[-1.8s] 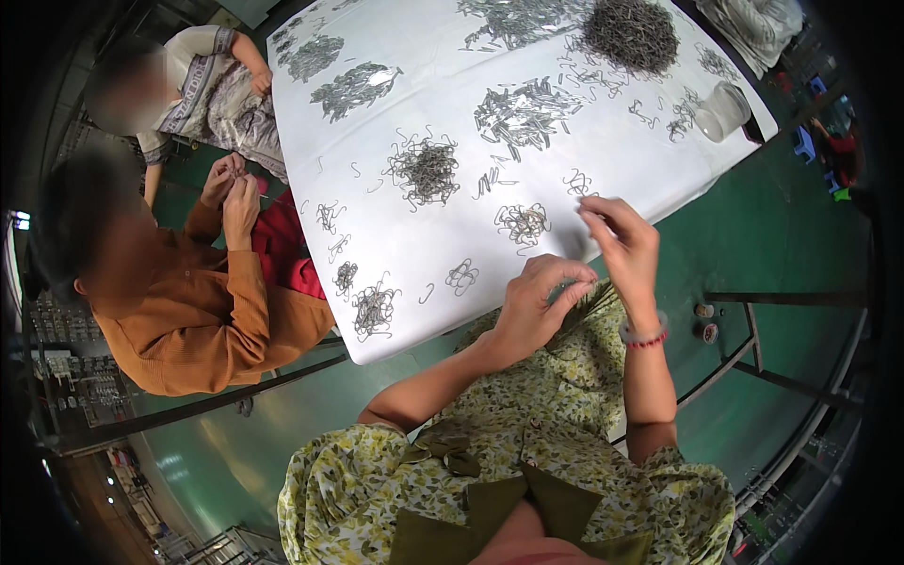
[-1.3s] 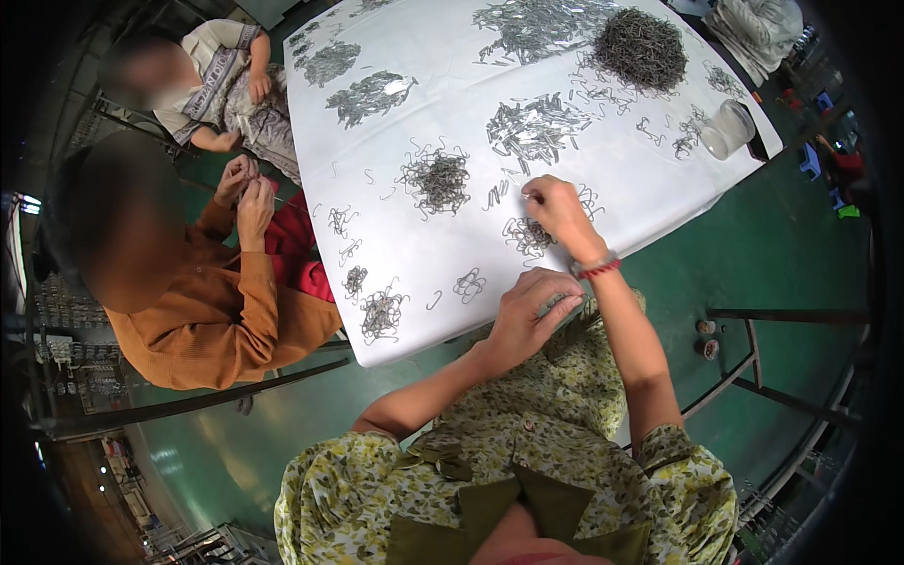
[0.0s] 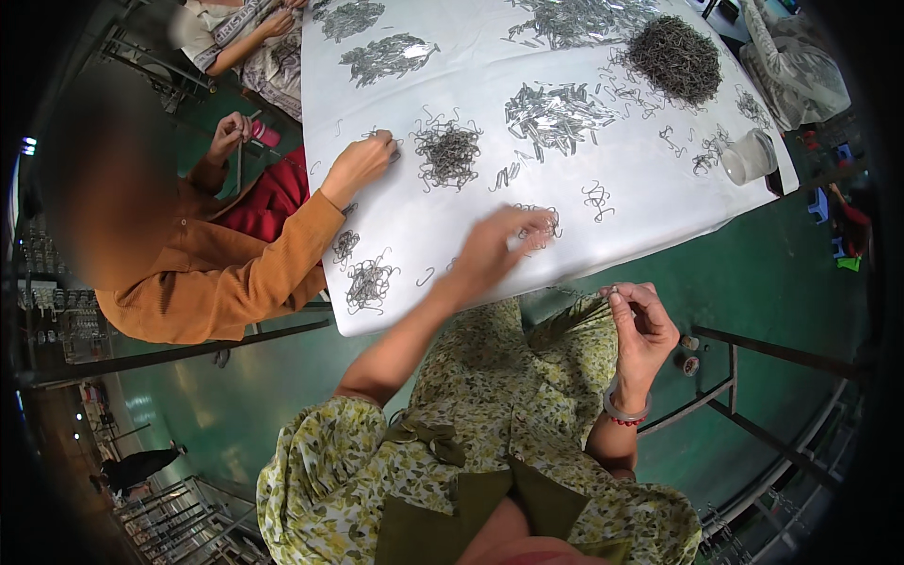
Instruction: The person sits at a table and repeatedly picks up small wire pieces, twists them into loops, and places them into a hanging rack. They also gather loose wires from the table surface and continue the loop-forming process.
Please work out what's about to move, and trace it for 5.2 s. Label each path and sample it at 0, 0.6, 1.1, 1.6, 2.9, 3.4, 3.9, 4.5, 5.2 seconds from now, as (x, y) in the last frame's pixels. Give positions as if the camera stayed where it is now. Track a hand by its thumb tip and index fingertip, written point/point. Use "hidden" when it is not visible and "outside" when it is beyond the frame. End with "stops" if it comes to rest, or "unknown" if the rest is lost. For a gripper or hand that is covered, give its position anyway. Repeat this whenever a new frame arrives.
chain of wire hooks and metal links: (579, 294) (589, 315) (600, 312) (609, 291) (608, 291) (615, 307) (598, 313) (587, 317) (604, 325)
left hand: (545, 241)/(550, 218) (506, 176)/(502, 172) (610, 297)/(609, 288) (605, 279)/(602, 272) (601, 280)/(602, 273) (605, 289)/(611, 273) (461, 181)/(459, 179) (414, 144)/(414, 144) (612, 319)/(617, 308)
right hand: (610, 296)/(615, 287) (618, 307)/(620, 292) (619, 306)/(624, 293) (621, 291)/(629, 281) (621, 293)/(623, 281) (641, 308)/(648, 298) (635, 306)/(638, 299) (627, 312)/(638, 293) (623, 318)/(633, 305)

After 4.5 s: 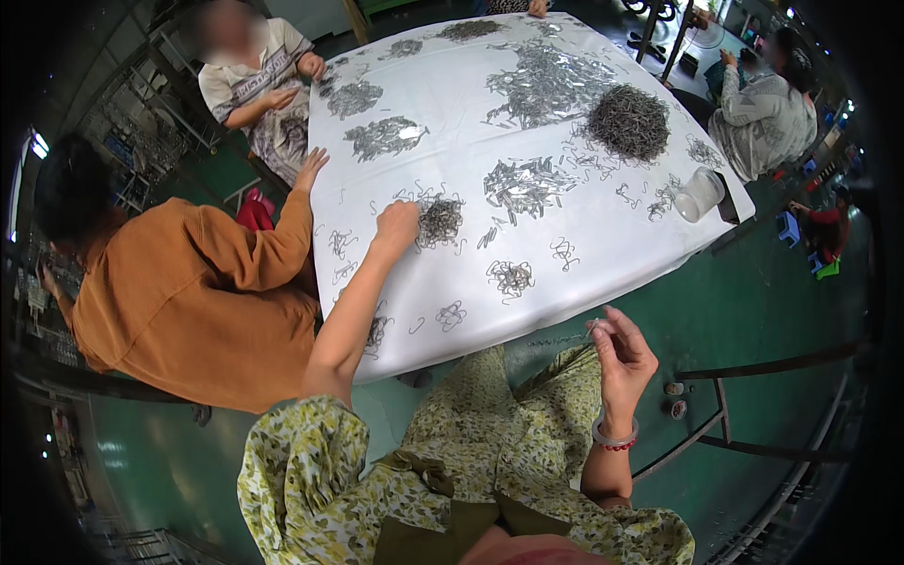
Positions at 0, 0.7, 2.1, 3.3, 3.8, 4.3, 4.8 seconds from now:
chain of wire hooks and metal links: (562, 339) (578, 344) (561, 327) (588, 322) (557, 318) (564, 318) (575, 307)
left hand: (407, 212)/(406, 212) (584, 336)/(587, 326) (568, 323)/(571, 313) (579, 331)/(581, 322) (462, 240)/(454, 241) (528, 255)/(526, 256) (579, 294)/(578, 286)
right hand: (597, 330)/(604, 312) (594, 337)/(602, 323) (592, 267)/(593, 260) (596, 317)/(600, 308) (589, 303)/(590, 296) stops

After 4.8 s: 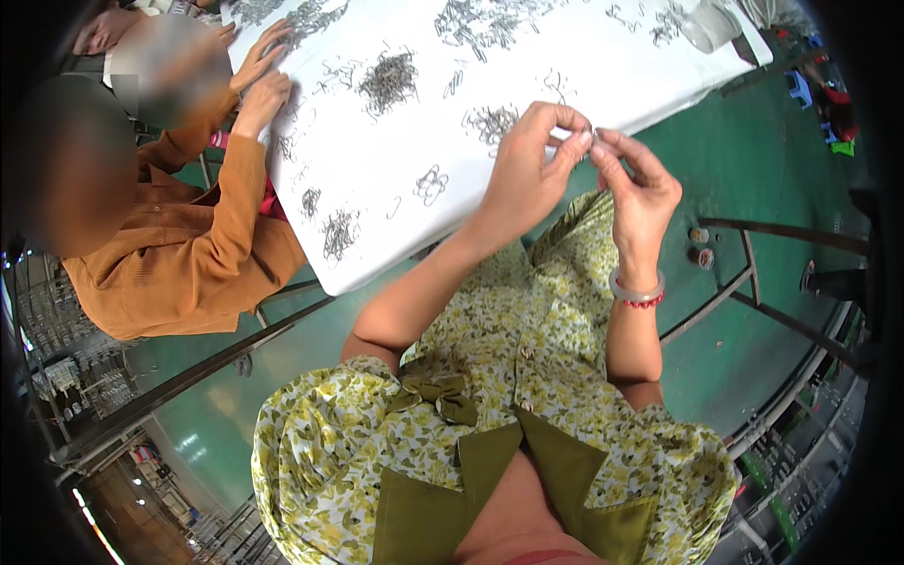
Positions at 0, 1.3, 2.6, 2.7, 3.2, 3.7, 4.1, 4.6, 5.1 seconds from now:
chain of wire hooks and metal links: (582, 155) (584, 184) (575, 177) (577, 175) (589, 169) (597, 158) (598, 153) (572, 181) (581, 188)
left hand: (584, 138)/(580, 128) (585, 165)/(584, 162) (424, 98)/(411, 104) (424, 101)/(412, 106) (477, 77)/(475, 72) (612, 143)/(607, 131) (593, 145)/(597, 136) (575, 165)/(578, 156) (577, 166)/(580, 160)
right hand: (595, 148)/(601, 131) (611, 98)/(604, 89) (640, 169)/(639, 156) (640, 164)/(638, 149) (634, 141)/(636, 120) (617, 148)/(621, 127) (635, 123)/(632, 104) (503, 42)/(499, 43) (518, 55)/(513, 47)

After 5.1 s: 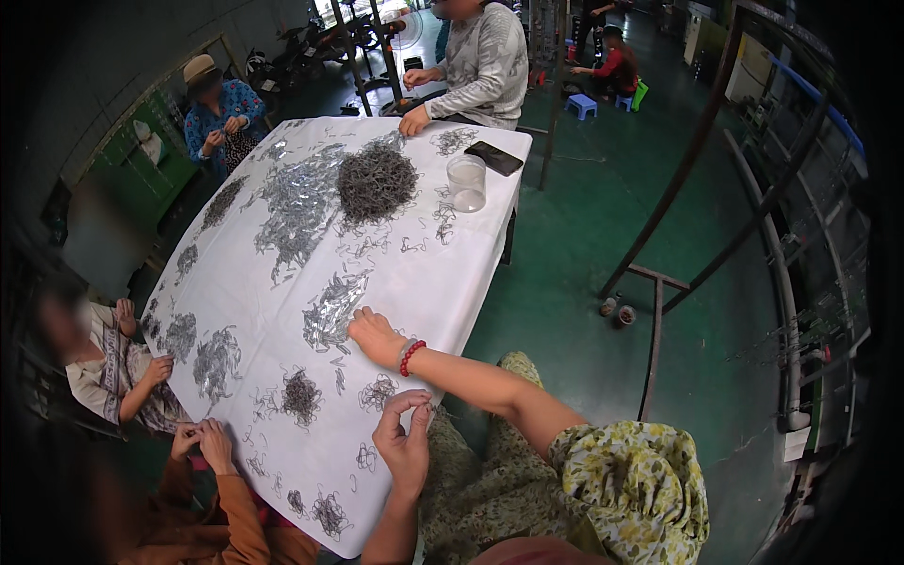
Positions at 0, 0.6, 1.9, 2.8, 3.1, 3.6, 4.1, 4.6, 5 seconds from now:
chain of wire hooks and metal links: (435, 415) (447, 415) (416, 418) (429, 417) (475, 413) (590, 393) (811, 376) (847, 375) (856, 356)
left hand: (425, 405)/(422, 402) (435, 397)/(431, 391) (317, 403)/(316, 403) (425, 396)/(423, 387) (411, 378)/(410, 370) (508, 289)/(512, 245) (478, 383)/(480, 377) (455, 380)/(460, 373) (449, 379)/(454, 372)
right hand: (365, 335)/(359, 331) (451, 395)/(445, 388) (436, 384)/(429, 373) (438, 390)/(430, 376) (444, 395)/(436, 377) (608, 342)/(615, 323) unknown

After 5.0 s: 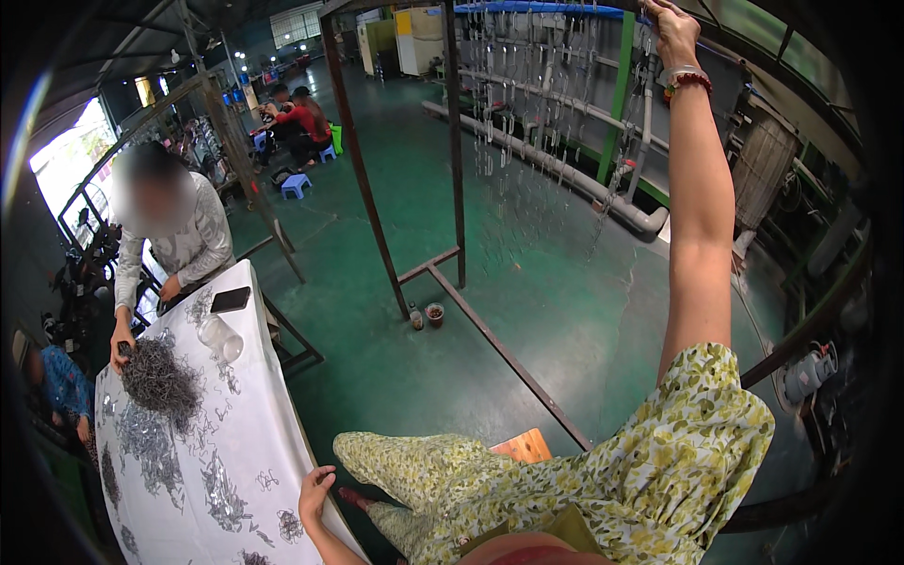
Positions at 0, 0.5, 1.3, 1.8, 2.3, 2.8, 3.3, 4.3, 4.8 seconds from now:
short chain of wire hooks and metal links: hidden hidden hidden hidden (266, 558) (270, 538) (285, 543) (277, 548) (278, 547)
left hand: (334, 477)/(333, 469) (344, 466)/(337, 457) outside outside (268, 564)/(267, 561) (268, 548)/(268, 542) (283, 547)/(284, 543) (276, 554)/(276, 550) (283, 555)/(279, 553)
right hand: (645, 0)/outside (627, 142)/(632, 120) (241, 301)/(227, 293) (265, 531)/(265, 532) (251, 534)/(254, 535) (275, 532)/(266, 526) (292, 538)/(287, 537) (287, 546)/(274, 544) (239, 484)/(235, 488)

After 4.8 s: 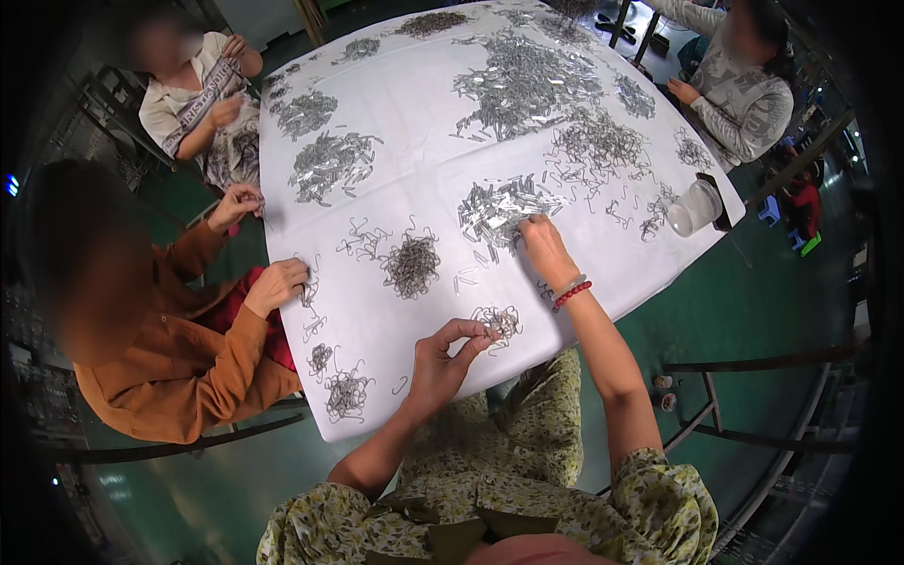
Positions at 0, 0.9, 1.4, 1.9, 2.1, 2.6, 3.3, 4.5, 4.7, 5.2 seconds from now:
short chain of wire hooks and metal links: (493, 333) (526, 353) (522, 358) (538, 367) (545, 372) (557, 386) (558, 394) (546, 379) (529, 391) (508, 380)
left hand: (483, 338)/(484, 333) (517, 360)/(516, 351) (513, 368)/(513, 359) (441, 306)/(441, 294) (411, 279)/(409, 274) (387, 254)/(385, 252) (393, 285)/(394, 283) (528, 382)/(532, 377) (511, 386)/(518, 382) (499, 380)/(502, 372)
right hand: (531, 236)/(524, 229) (536, 358)/(535, 346) (532, 351)/(532, 340) (545, 364)/(550, 346) (556, 366)/(560, 351) (567, 384)/(571, 369) (567, 397)/(572, 386) (554, 364)/(556, 350) (500, 295)/(497, 283) (502, 310)/(498, 301)

